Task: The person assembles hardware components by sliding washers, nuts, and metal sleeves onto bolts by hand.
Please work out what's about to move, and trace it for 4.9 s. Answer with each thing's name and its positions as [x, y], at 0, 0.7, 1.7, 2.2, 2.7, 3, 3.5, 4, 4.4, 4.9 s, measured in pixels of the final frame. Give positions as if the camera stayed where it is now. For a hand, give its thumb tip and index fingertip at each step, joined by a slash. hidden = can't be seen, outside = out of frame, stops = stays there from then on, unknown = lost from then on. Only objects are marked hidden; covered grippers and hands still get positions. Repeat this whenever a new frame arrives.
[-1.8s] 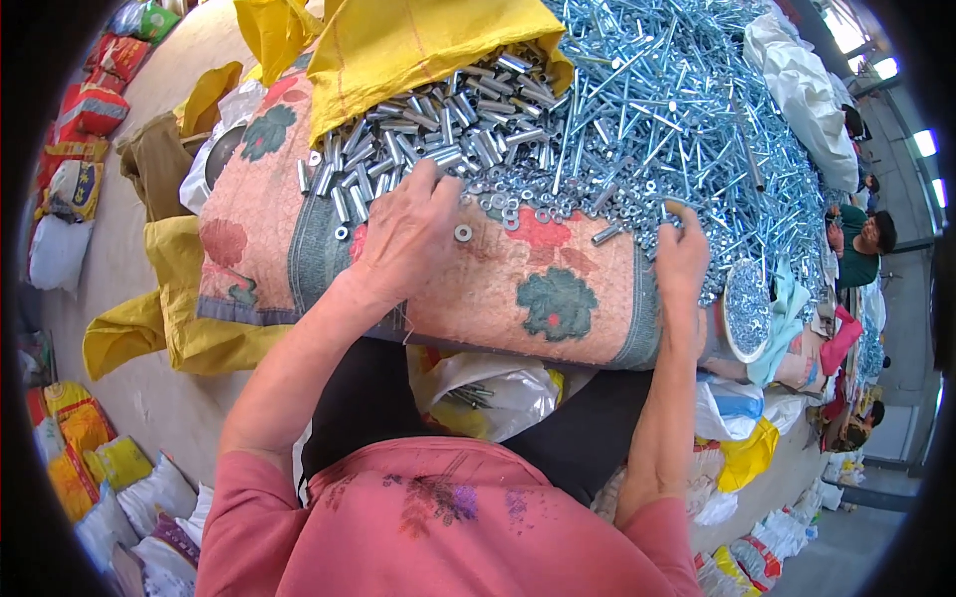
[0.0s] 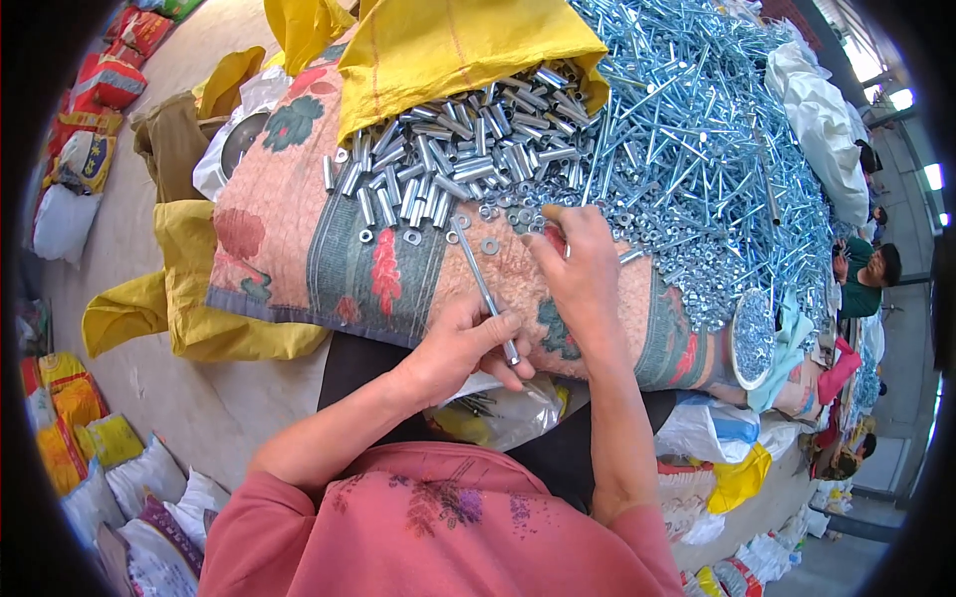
long silver bolt: [482, 287] [522, 292] [547, 322] [551, 315] [556, 320] [547, 343] [564, 339] [552, 333] [553, 355] [593, 337]
small hex nut: hidden hidden hidden hidden hidden hidden hidden hidden [595, 338] [561, 347]
left hand: [516, 313]/[525, 328] [500, 319]/[514, 307] [521, 349]/[533, 339] [526, 341]/[539, 340] [528, 344]/[540, 344] [518, 356]/[529, 357] [540, 364]/[547, 344] [526, 357]/[525, 371] [525, 375]/[530, 386] [549, 348]/[544, 378]
right hand: [535, 240]/[545, 219] [577, 267]/[577, 258] [599, 294]/[595, 287] [602, 293]/[599, 283] [612, 290]/[612, 284] [598, 326]/[603, 313] [651, 272]/[657, 262] [650, 284]/[658, 280] [598, 338]/[601, 323] [571, 349]/[572, 331]

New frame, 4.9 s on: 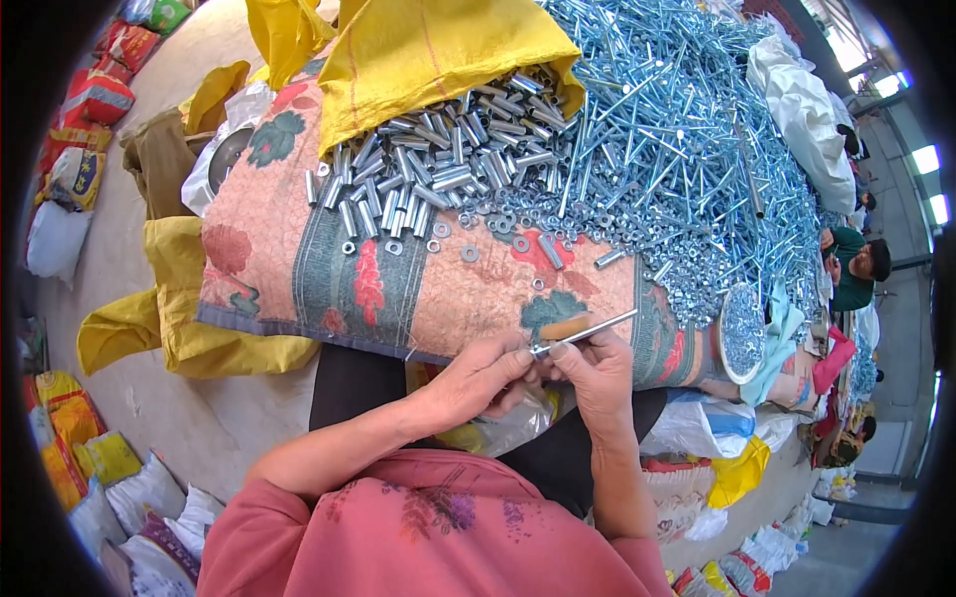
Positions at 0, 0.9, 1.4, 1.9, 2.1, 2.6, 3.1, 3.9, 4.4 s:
long silver bolt: [575, 336] [546, 309] [563, 348] [523, 412] hidden hidden hidden hidden hidden
long silver bolt: hidden hidden hidden hidden hidden hidden [674, 280] [577, 314] [512, 335]
small hex nut: [544, 348] [519, 324] [537, 360] hidden hidden hidden hidden hidden hidden
left hand: [531, 349]/[529, 379] [505, 326]/[508, 363] [520, 379]/[510, 369] [427, 251]/[406, 234] [407, 233]/[392, 219] [402, 244]/[406, 231] [208, 134]/[210, 134] [402, 202]/[395, 197] [473, 326]/[491, 311]
right hand: [554, 349]/[554, 331] [610, 329]/[586, 295] [535, 357]/[534, 348] [530, 422]/[537, 409] [615, 335]/[618, 313] [678, 245]/[676, 231] [699, 289]/[691, 273] [625, 314]/[614, 294] [540, 364]/[537, 345]

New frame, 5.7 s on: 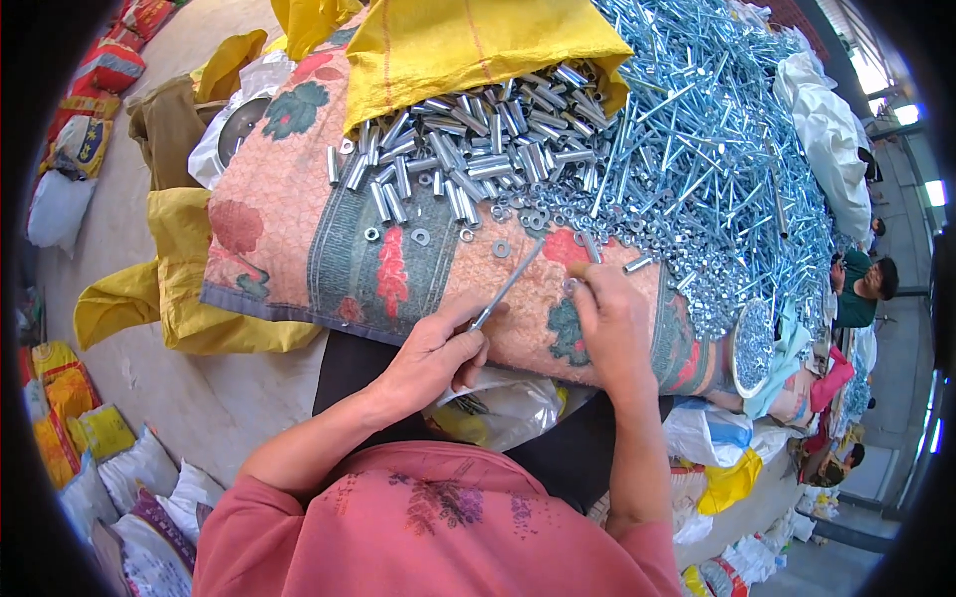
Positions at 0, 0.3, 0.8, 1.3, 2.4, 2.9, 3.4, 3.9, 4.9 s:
long silver bolt: [505, 288] [525, 300] [531, 323] [552, 348] [548, 328] [551, 353] [574, 334] [571, 335] hidden
small metal washer: hidden hidden [588, 301] [592, 325] [522, 341] [517, 363] [537, 343] [541, 345] hidden
left hand: [481, 334]/[502, 308] [487, 333]/[507, 326] [494, 349]/[502, 338] [516, 365]/[527, 369] [512, 346]/[516, 352] [508, 366]/[506, 374] [526, 348]/[531, 360] [532, 358]/[533, 379] [492, 421]/[496, 393]
right hand: [578, 286]/[583, 279] [573, 286]/[579, 280] [599, 296]/[593, 296] [602, 330]/[612, 313] [607, 306]/[611, 290] [597, 345]/[604, 324] [566, 356]/[566, 334] [608, 342]/[593, 317] [584, 391]/[577, 381]

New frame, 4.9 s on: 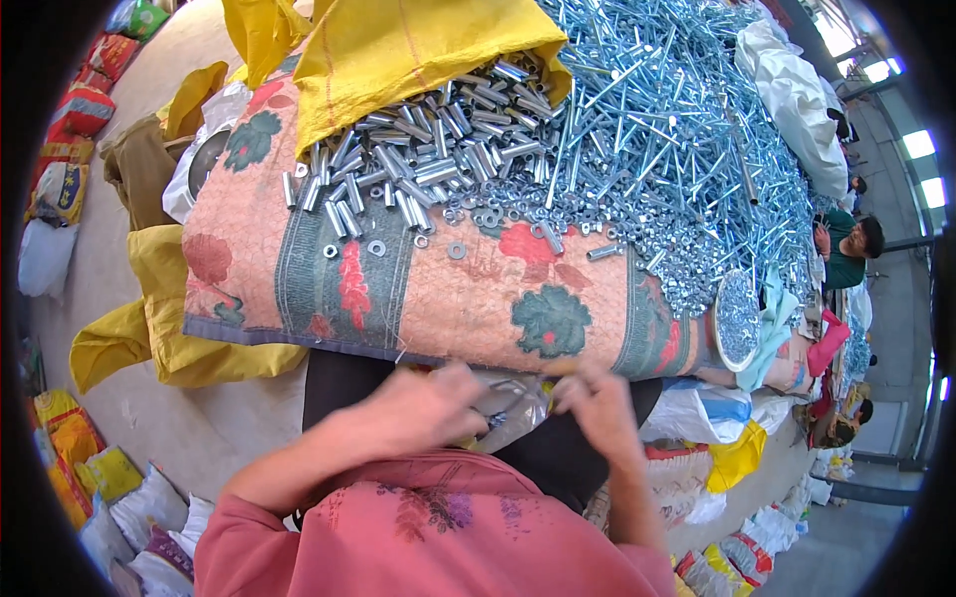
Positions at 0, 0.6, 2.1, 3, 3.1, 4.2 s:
long silver bolt: hidden hidden [401, 286] [464, 282] [466, 281] [488, 338]
left hand: [472, 421]/[473, 394] [329, 231]/[337, 218] [447, 312]/[443, 319] [445, 325]/[460, 312] [446, 326]/[460, 311] [456, 359]/[466, 360]
right hand: [562, 383]/[555, 374] [675, 207]/[673, 200] [455, 346]/[470, 318] [517, 241]/[512, 232] [519, 241]/[515, 231] [520, 331]/[498, 323]

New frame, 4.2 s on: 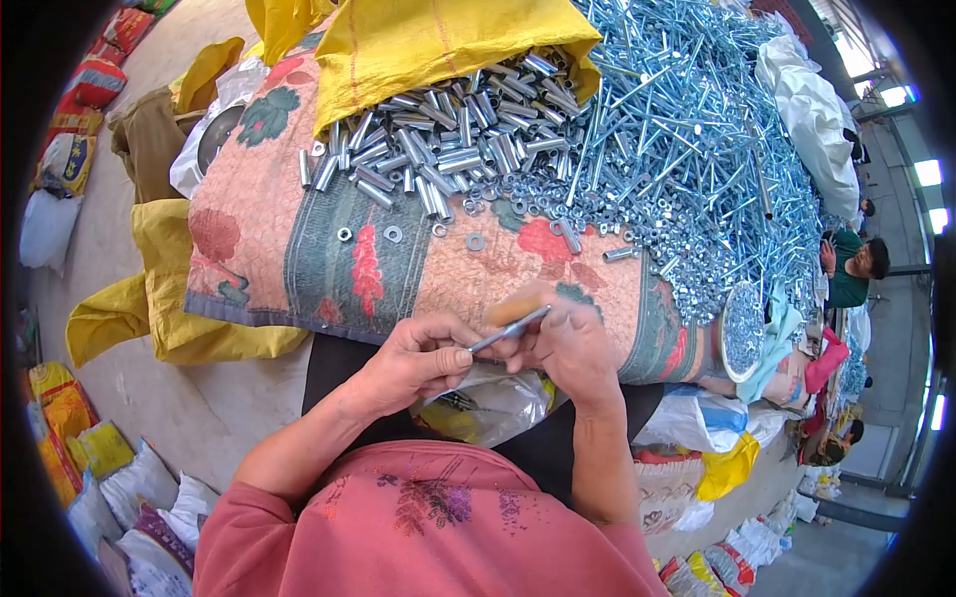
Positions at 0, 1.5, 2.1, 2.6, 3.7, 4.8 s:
long silver bolt: [502, 333] [552, 333] [543, 311] [538, 314] hidden hidden
left hand: [468, 352]/[477, 353] [509, 361]/[506, 368] [509, 353]/[511, 355] [512, 351]/[512, 363] [382, 208]/[392, 188] [465, 317]/[483, 303]
right hand: [536, 328]/[513, 318] [530, 352]/[533, 330] [572, 335]/[570, 301] [572, 343]/[556, 322] [684, 197]/[689, 186] [518, 331]/[507, 304]

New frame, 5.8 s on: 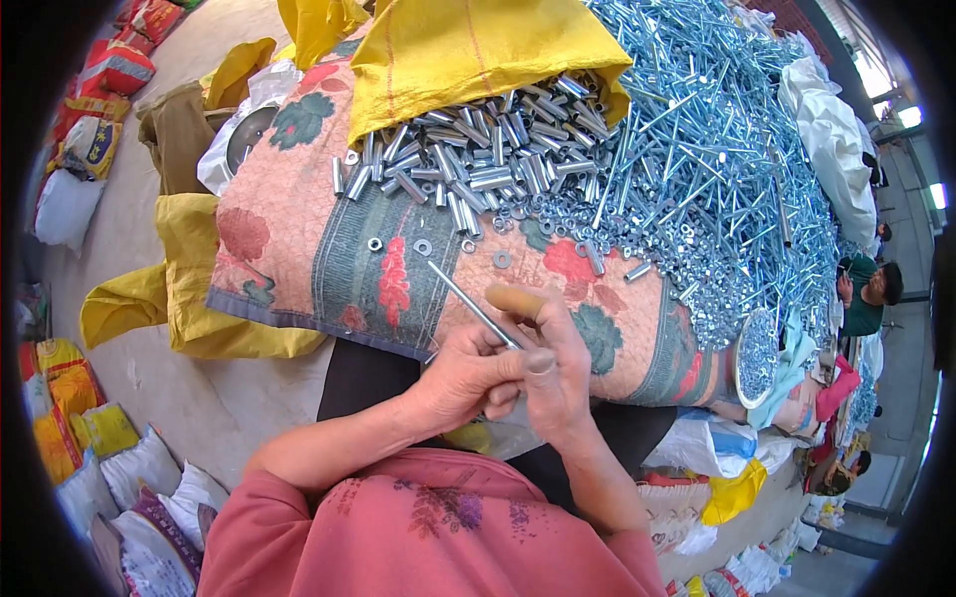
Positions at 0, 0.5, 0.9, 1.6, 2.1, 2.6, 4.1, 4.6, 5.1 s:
long silver bolt: [475, 309] [462, 294] [461, 279] [502, 311] [516, 333] [535, 327] [593, 359] [578, 353] [565, 323]
metal sleeve: [512, 345] [458, 325] hidden hidden hidden hidden hidden hidden hidden
small metal washer: hidden hidden hidden [546, 287] [558, 317] [507, 341] [548, 364] [542, 361] [528, 339]
left hand: [529, 346]/[531, 362] [476, 339]/[488, 315] [450, 317]/[471, 307] [475, 343]/[480, 329] [481, 353]/[483, 357] [511, 355]/[520, 343] [547, 369]/[553, 349] [535, 364]/[529, 390] [525, 349]/[522, 381]
right hand: [515, 334]/[505, 310] [519, 236]/[520, 223] [531, 260]/[529, 243] [552, 283]/[550, 273] [562, 316]/[560, 304] [606, 339]/[608, 308] [565, 370]/[568, 354] [591, 354]/[590, 320] [603, 354]/[587, 325]

